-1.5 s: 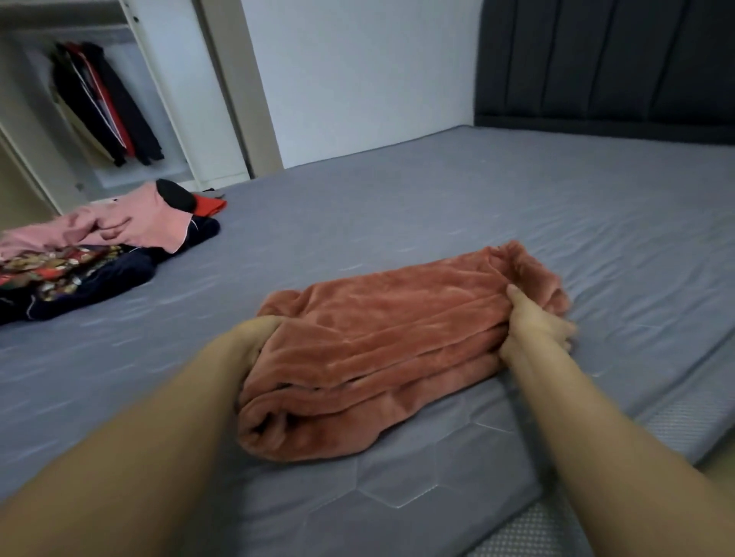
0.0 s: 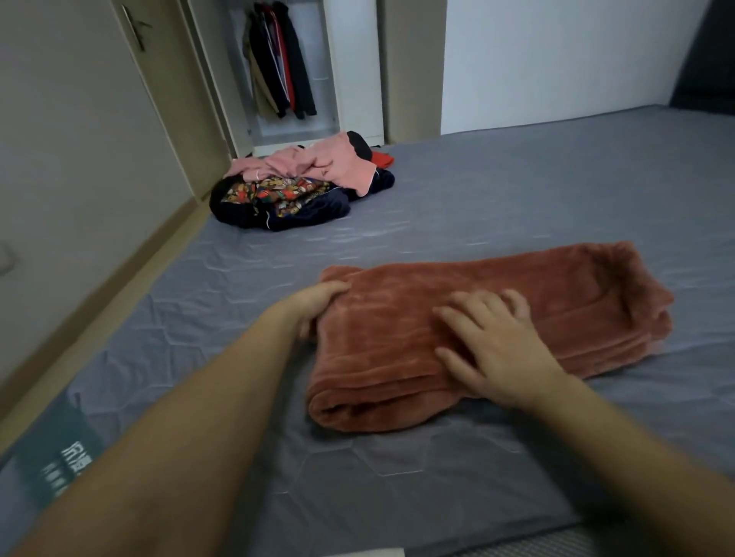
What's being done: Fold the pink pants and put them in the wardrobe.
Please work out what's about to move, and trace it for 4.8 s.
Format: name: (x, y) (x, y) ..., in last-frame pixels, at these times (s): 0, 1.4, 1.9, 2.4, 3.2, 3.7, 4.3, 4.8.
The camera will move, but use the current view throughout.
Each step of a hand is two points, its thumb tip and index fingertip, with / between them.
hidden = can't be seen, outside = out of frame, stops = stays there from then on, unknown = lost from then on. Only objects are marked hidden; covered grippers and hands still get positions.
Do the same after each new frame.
dusty pink fleece pants: (477, 327) (581, 312) (479, 188) hidden hidden outside outside outside
left hand: (353, 286)/(354, 303) (549, 245)/(518, 283) (446, 106)/(448, 148) unknown
right hand: (436, 344)/(442, 307) (610, 285)/(602, 282) (524, 173)/(503, 181) unknown

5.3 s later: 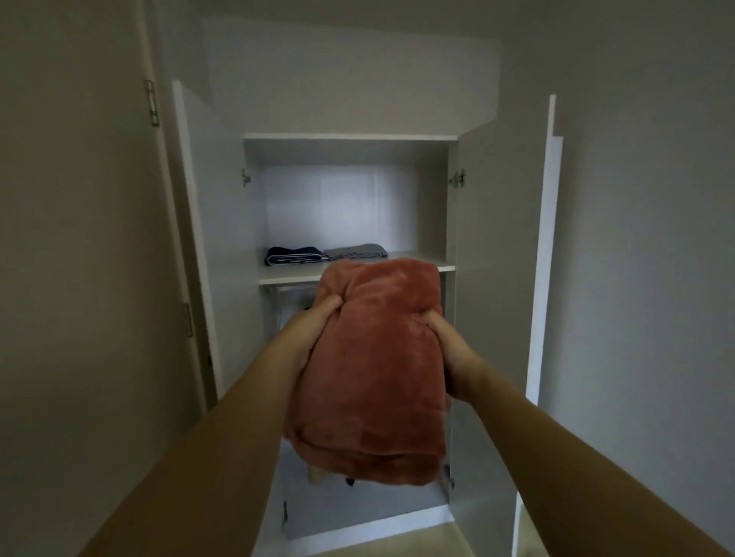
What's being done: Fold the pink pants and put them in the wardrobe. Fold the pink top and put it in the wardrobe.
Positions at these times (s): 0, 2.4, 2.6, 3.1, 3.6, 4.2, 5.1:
dusty pink fleece pants: (372, 370) (299, 252) (305, 248) (302, 249) hidden hidden hidden
left hand: (347, 296)/(349, 311) (297, 249)/(291, 247) (312, 237)/(307, 237) (385, 243)/(384, 236) (485, 265)/(494, 253) outside unknown
right hand: (405, 312)/(398, 318) (309, 251)/(315, 249) (333, 243)/(334, 246) (415, 255)/(425, 244) (513, 289)/(535, 275) outside unknown

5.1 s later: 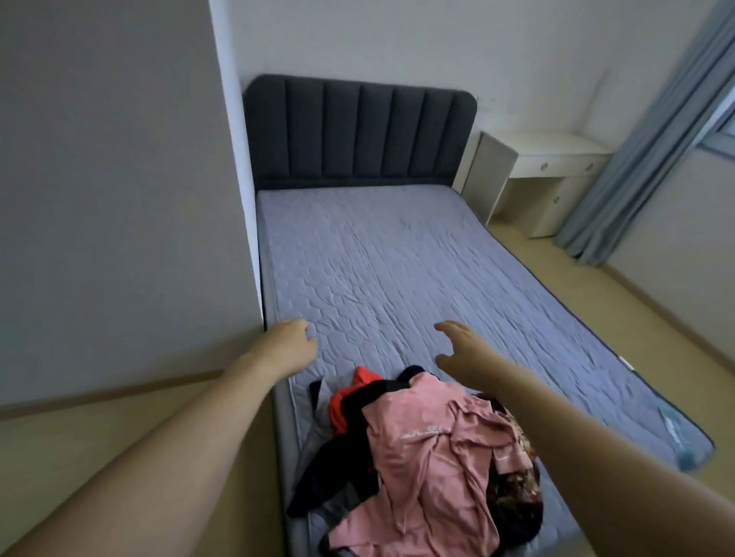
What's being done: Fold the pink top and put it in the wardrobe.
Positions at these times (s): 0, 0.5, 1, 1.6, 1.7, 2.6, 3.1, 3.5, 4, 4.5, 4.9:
pink button-up pajama top: (431, 465) (431, 465) (434, 460) (542, 347) (587, 319) (683, 297) (692, 279) (656, 310) (639, 344) (588, 379) (551, 359)
left hand: (309, 338)/(302, 340) (425, 387)/(420, 385) (423, 399)/(419, 401) (571, 281)/(576, 286) (629, 257)/(641, 263) (708, 269)/(709, 267) outside (677, 273)/(664, 271) (651, 354)/(637, 357) (555, 359)/(552, 369) (523, 338)/(521, 334)
right hand: (436, 356)/(435, 323) (484, 387)/(482, 382) (471, 395)/(472, 395) (627, 269)/(610, 278) (667, 235)/(654, 247) (695, 218)/(682, 225) (672, 211)/(679, 209) unknown

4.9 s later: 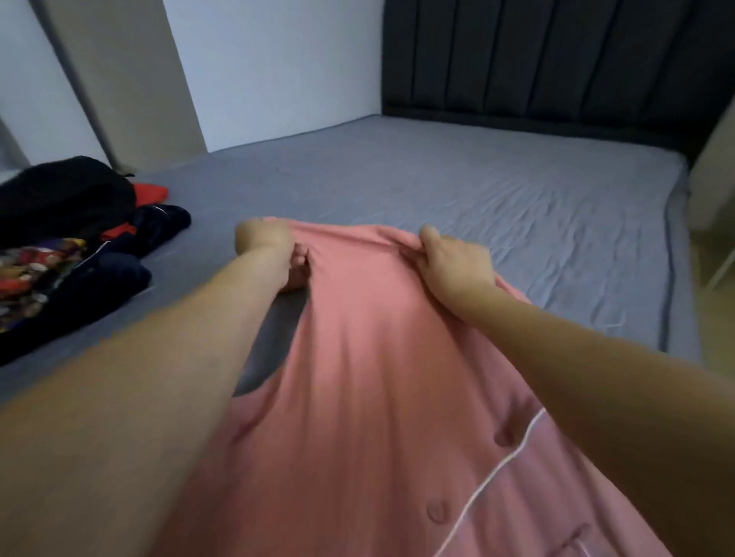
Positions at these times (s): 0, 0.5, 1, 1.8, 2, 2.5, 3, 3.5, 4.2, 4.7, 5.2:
pink button-up pajama top: (385, 413) (364, 416) (367, 455) (377, 537) (385, 512) (428, 415) (426, 405) (348, 461) (285, 519) (315, 479) (369, 422)
left hand: (275, 229)/(290, 226) (313, 331)/(293, 310) (429, 505)/(388, 478) (356, 529)/(351, 519) (473, 555)/(478, 553) (432, 284)/(446, 281) (417, 293)/(440, 280) (349, 378)/(356, 344) outside (178, 375)/(187, 363) (291, 243)/(296, 241)
right hand: (408, 246)/(427, 245) (369, 281)/(388, 275) (521, 383)/(543, 393) (715, 540)/(723, 555) (691, 449)/(665, 438) (516, 345)/(528, 345) (570, 335)/(539, 329) (430, 403)/(443, 359) (284, 434)/(300, 384) (314, 310)/(336, 303) (358, 349)/(369, 317)

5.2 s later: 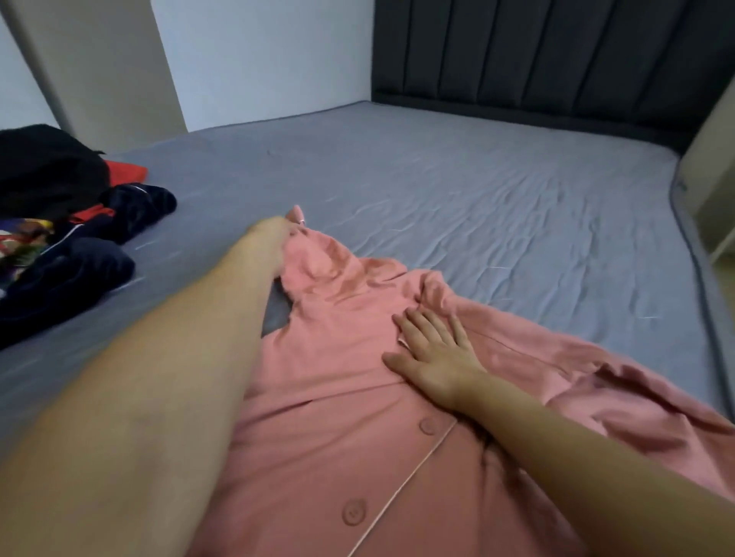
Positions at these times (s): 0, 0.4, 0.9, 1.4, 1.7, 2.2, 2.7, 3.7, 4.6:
pink button-up pajama top: (402, 431) (423, 446) (434, 448) (460, 438) (463, 446) (427, 460) (428, 497) (466, 449) (482, 447)
left hand: (305, 230)/(308, 227) (409, 354)/(451, 335) (336, 314)/(368, 291) (370, 249)/(373, 244) (429, 276)/(424, 248) (345, 298)/(360, 269) (511, 462)/(509, 422) (375, 196)/(367, 195) outside/(713, 531)
right hand: (389, 349)/(395, 313) (648, 257)/(562, 292) (558, 374)/(557, 376) (645, 417)/(575, 412) (589, 393)/(606, 400) (576, 351)/(582, 335) (544, 395)/(529, 346) outside/(686, 409) (680, 353)/(701, 394)

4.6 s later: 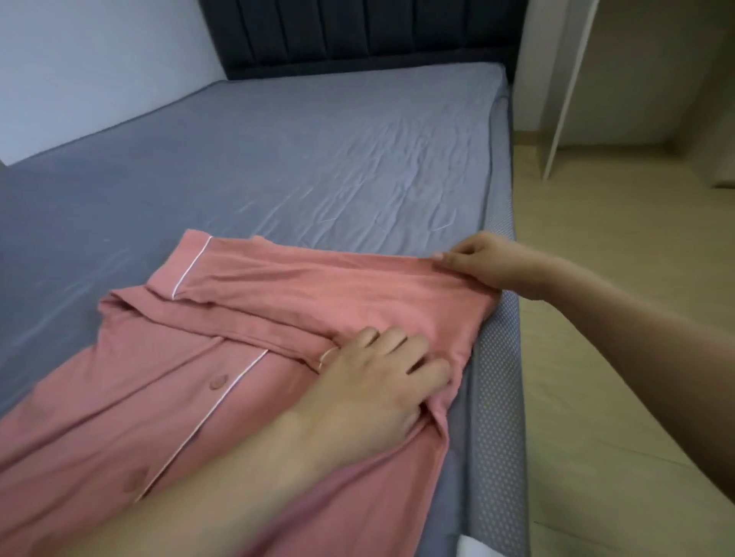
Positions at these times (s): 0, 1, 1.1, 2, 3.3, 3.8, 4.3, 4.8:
pink button-up pajama top: (264, 385) (265, 393) (265, 396) (241, 374) outside outside (127, 447) (250, 342)
left hand: (416, 402)/(429, 381) (138, 277)/(124, 277) (147, 288)/(134, 275) (212, 285)/(191, 266) outside outside outside (58, 266)/(53, 265)
right hand: (428, 254)/(453, 280) (272, 287)/(283, 245) (273, 300)/(285, 257) (261, 278)/(288, 240) outside outside (118, 502)/(170, 478) (347, 291)/(362, 273)

